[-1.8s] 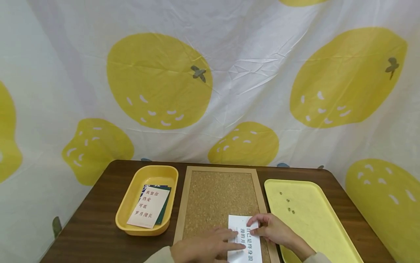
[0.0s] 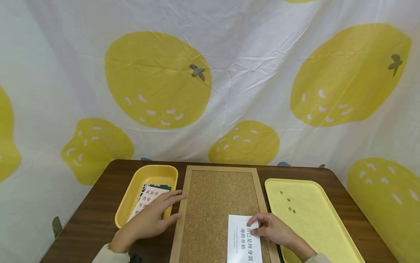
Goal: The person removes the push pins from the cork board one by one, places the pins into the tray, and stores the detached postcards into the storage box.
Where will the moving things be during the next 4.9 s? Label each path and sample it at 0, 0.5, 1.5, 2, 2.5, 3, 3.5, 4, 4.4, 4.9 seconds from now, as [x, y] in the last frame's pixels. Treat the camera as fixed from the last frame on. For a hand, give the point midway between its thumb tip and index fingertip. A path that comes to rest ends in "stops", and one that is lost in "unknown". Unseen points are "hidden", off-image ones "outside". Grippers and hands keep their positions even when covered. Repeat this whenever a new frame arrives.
white postcard with dark Chinese text: [244, 240] [244, 240] [244, 240] [244, 240] [243, 240] [244, 241] [244, 240] [244, 240] [244, 239] [239, 230]
left hand: [189, 201] [173, 193] [147, 187] [138, 186] [138, 188] [142, 192] stops
right hand: [249, 224] [249, 224] [249, 224] [249, 224] [249, 224] [249, 224] [249, 223] [249, 223] [248, 222] [242, 212]

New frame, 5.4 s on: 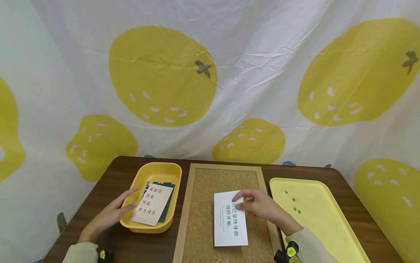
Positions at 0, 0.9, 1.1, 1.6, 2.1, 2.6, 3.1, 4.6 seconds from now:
white postcard with dark Chinese text: [230, 218] [202, 198] [195, 196] [180, 190] [166, 192] [160, 194] [159, 197] [157, 200]
right hand: [235, 200] [209, 182] [203, 180] [190, 176] [179, 178] [173, 180] [172, 182] [169, 184]

